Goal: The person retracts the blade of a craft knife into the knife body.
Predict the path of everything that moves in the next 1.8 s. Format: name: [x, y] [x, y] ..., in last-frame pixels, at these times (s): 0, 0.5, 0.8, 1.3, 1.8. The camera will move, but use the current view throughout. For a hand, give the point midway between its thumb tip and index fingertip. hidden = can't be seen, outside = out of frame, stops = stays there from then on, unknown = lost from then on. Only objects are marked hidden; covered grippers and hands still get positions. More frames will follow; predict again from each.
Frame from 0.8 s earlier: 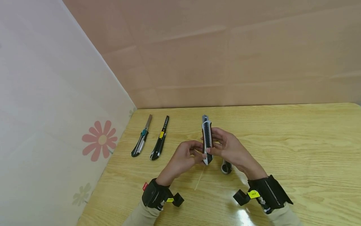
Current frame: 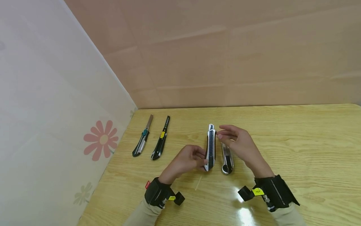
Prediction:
black and silver craft knife: [211, 148] [212, 152] [212, 154] stops
right hand: [222, 132] [227, 129] [230, 128] stops

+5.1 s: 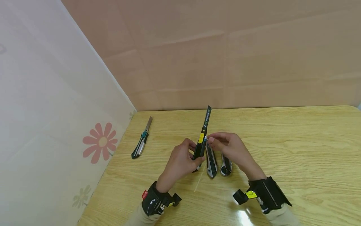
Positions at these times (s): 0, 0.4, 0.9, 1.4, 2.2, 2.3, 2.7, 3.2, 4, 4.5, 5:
black craft knife with yellow slider: [200, 148] [204, 153] [208, 150] [211, 150] [211, 151] [211, 150] [210, 149] [210, 149] [210, 148] stops
left hand: [203, 154] [208, 159] [211, 161] [212, 165] [211, 166] [211, 165] [211, 163] [211, 164] [212, 162] [211, 159] [211, 159]

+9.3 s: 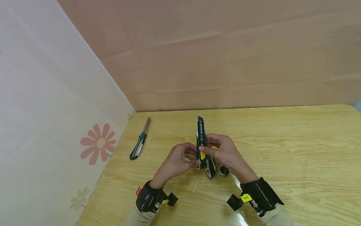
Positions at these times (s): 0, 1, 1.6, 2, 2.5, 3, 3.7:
black craft knife with yellow slider: [201, 145] [200, 145] [200, 145] [199, 146] [196, 152] [195, 153] [194, 155]
left hand: [203, 159] [202, 159] [201, 159] [200, 159] [196, 165] [196, 166] [190, 163]
right hand: [203, 145] [201, 146] [201, 148] [203, 145] [212, 137] [214, 136] [215, 136]

